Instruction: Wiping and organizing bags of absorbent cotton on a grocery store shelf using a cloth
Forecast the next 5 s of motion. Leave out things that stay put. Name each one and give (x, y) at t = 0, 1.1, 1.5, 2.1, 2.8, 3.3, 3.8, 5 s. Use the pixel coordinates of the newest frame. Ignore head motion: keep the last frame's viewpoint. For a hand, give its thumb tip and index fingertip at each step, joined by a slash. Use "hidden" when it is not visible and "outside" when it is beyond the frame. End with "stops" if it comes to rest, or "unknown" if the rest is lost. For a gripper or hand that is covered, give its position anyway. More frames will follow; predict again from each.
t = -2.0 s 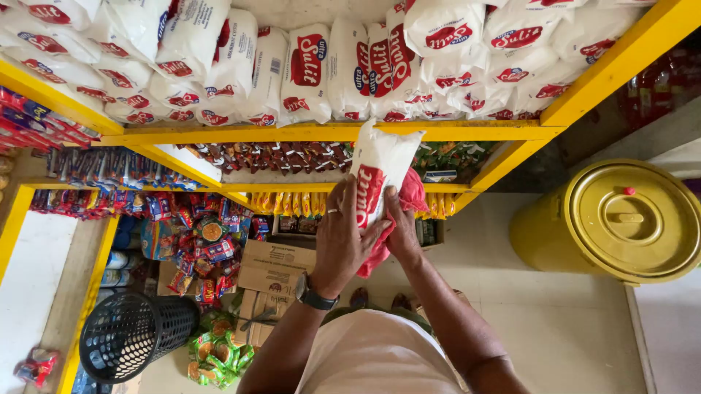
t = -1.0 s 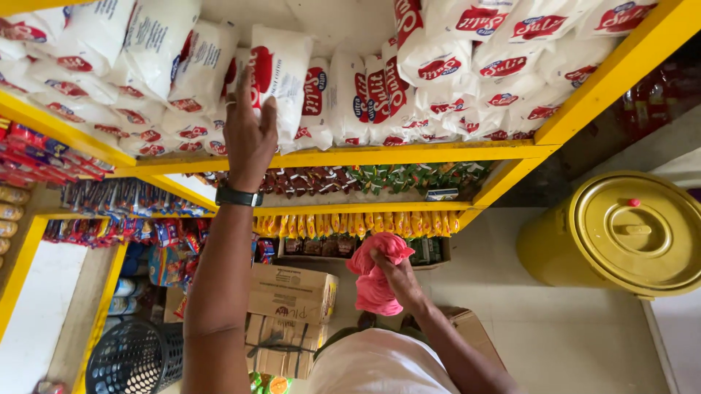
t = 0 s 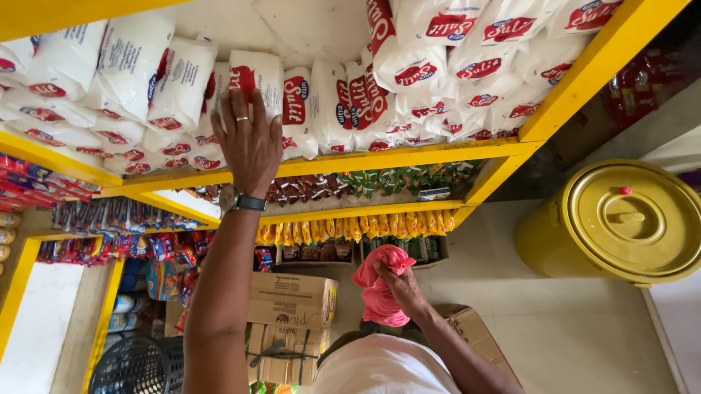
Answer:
pink cloth: (382, 285) (454, 269) (478, 279) (476, 272) (431, 246) (409, 225) (347, 275) (347, 227)
white Sulit cotton bag: (256, 90) (252, 110) stops
white Sulit cotton bag: (438, 20) (438, 20) outside (388, 2) (344, 192) (365, 229) (335, 220) (311, 237)
left hand: (277, 113)/(256, 90) (447, 64)/outside (465, 18)/outside outside (326, 221)/(316, 182) (336, 260)/(348, 231) (335, 254)/(330, 226) (313, 263)/(313, 211)
right hand: (373, 265)/(378, 268) (461, 264)/(458, 257) (486, 275)/(483, 270) (489, 269)/(488, 269) (442, 239)/(436, 233) (390, 222)/(375, 233) (330, 326)/(328, 305) (334, 270)/(334, 234)

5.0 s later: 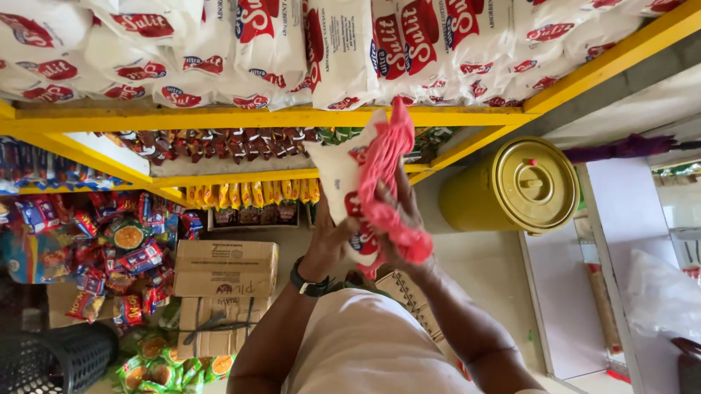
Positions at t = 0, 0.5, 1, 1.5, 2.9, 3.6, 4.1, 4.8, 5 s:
pink cloth: (388, 181) (377, 148) (402, 165) (427, 150) (468, 180) (422, 167) (493, 161) (483, 138) (489, 174)
white Sulit cotton bag: (348, 192) (329, 170) (365, 135) (409, 95) (415, 156) (364, 111) (402, 153) (410, 180) (408, 186)
left hand: (362, 220)/(347, 161) (355, 203)/(351, 172) (373, 181)/(357, 142) (390, 138)/(391, 102) (416, 176)/(415, 150) (391, 188)/(379, 169) (398, 187)/(382, 142) (409, 203)/(413, 160) (398, 203)/(392, 165)
right hand: (370, 227)/(373, 188) (361, 203)/(372, 155) (385, 190)/(406, 144) (397, 220)/(415, 146) (450, 228)/(435, 181) (401, 244)/(410, 190) (454, 187)/(477, 136) (449, 184)/(468, 119) (489, 145)/(478, 133)

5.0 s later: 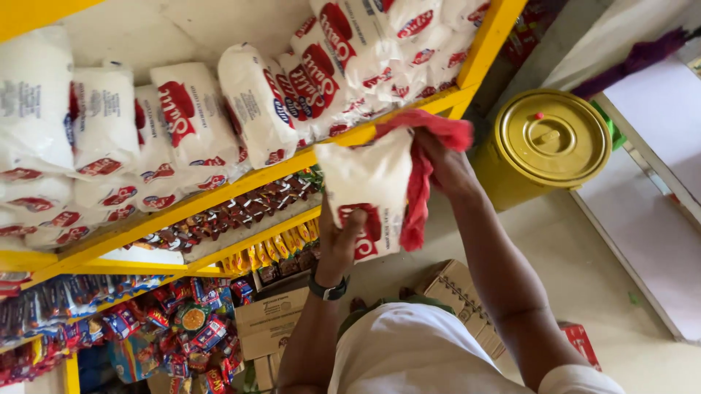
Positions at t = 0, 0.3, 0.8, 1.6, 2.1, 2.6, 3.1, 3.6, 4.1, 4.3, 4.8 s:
pink cloth: (425, 159) (412, 204) (437, 160) (421, 220) (420, 208) (407, 249) (410, 218) (389, 220) (386, 229) (369, 241) (370, 250)
white Sulit cotton bag: (367, 195) (345, 187) (372, 198) (373, 198) (363, 209) (358, 203) (337, 211) (301, 227) (315, 214) (292, 213) (167, 164)
left hand: (363, 214)/(349, 181) (331, 210)/(328, 194) (352, 207)/(363, 199) (352, 205)/(355, 183) (380, 213)/(339, 180) (385, 207)/(340, 192) (392, 233)/(333, 204) (302, 249)/(312, 212) (306, 242)/(284, 206) (323, 239)/(269, 208) (193, 177)/(134, 169)
right hand: (409, 135)/(402, 126) (375, 185)/(360, 172) (406, 146)/(402, 125) (381, 212)/(375, 211) (388, 213)/(389, 199) (392, 208)/(370, 218) (376, 217)/(377, 216) (367, 226)/(372, 243) (344, 260)/(348, 257) (354, 223)/(337, 241) (379, 199)/(346, 220)

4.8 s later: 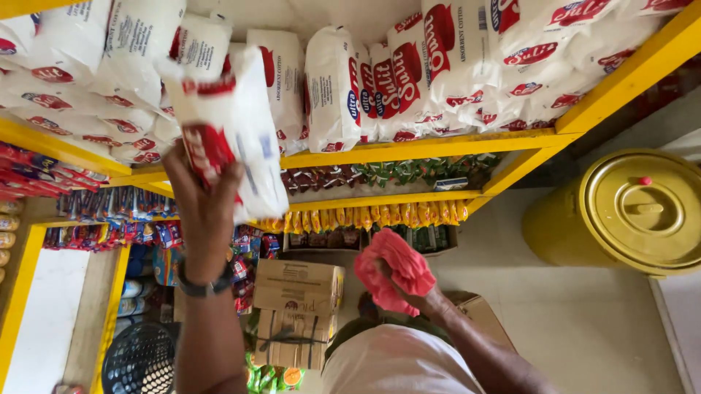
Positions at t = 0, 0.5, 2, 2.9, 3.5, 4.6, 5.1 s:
pink cloth: (392, 269) (421, 264) (437, 266) (478, 260) (482, 238) (427, 262) (467, 226)
white Sulit cotton bag: (228, 137) (240, 57) (245, 49) (243, 82) stops
white Sulit cotton bag: (333, 90) (333, 90) (333, 90) (331, 81) (359, 166) (428, 215) (417, 242)
left hand: (246, 159)/(199, 134) (234, 46)/(209, 20) (286, 82)/(261, 48) (369, 127)/(324, 84) (353, 189)/(329, 155) (405, 266)/(412, 235) (391, 277)/(395, 239)
right hand: (419, 224)/(380, 230) (436, 226)/(406, 227) (444, 234)/(443, 225) (479, 244)/(481, 242) (467, 248)/(457, 254) (409, 329)/(398, 279) (451, 237)/(440, 249)

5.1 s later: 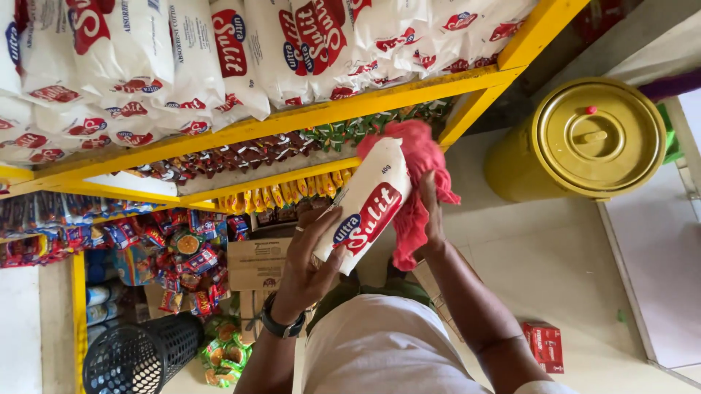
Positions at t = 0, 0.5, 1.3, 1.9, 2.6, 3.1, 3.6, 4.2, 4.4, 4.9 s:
pink cloth: (418, 181) (416, 180) (375, 169) (322, 233) (297, 228) (325, 198) (339, 225) (341, 200) (331, 194) (276, 234)
white Sulit cotton bag: (366, 206) (368, 213) (297, 232) (297, 189) (273, 192) (285, 229) (267, 211) (273, 218) (265, 222) (258, 205)
left hand: (339, 247)/(338, 206) (268, 246)/(315, 204) (279, 249)/(310, 204) (311, 216)/(300, 203) (298, 226)/(285, 206) (289, 237)/(290, 216) (272, 222)/(268, 204) (269, 226)/(270, 205) (282, 226)/(274, 200) (294, 247)/(273, 203)
right hand: (403, 194)/(395, 208) (395, 199)/(388, 193) (374, 182)/(376, 181) (315, 256)/(332, 223) (288, 275)/(282, 235) (299, 199)/(307, 181) (326, 231)/(330, 221) (300, 207)/(317, 200) (292, 225)/(302, 196) (286, 269)/(281, 224)

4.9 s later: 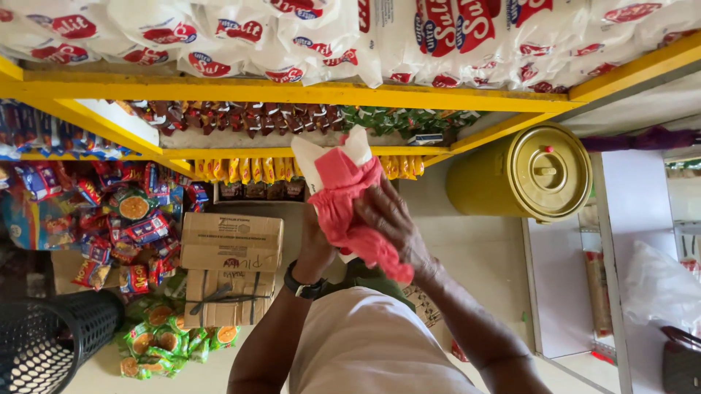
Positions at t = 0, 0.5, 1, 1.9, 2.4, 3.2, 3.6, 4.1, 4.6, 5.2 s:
pink cloth: (353, 210) (386, 202) (421, 190) (390, 224) (413, 225) (437, 231) (436, 231) (430, 231) (431, 231) (441, 234)
white Sulit cotton bag: (326, 175) (358, 222) (354, 204) (322, 170) outside outside outside outside outside outside
left hand: (353, 226)/(335, 176) (369, 239)/(358, 196) (360, 219)/(355, 193) (341, 187)/(297, 151) outside outside outside outside outside (427, 48)/(405, 8)
right hand: (363, 248)/(358, 200) (387, 229)/(366, 174) (420, 156)/(393, 155) (404, 181)/(370, 177) (427, 200)/(399, 197) (450, 213)/(421, 204) (447, 212)/(423, 204) (442, 214)/(425, 206) (446, 210)/(427, 203) (460, 212)/(442, 206)

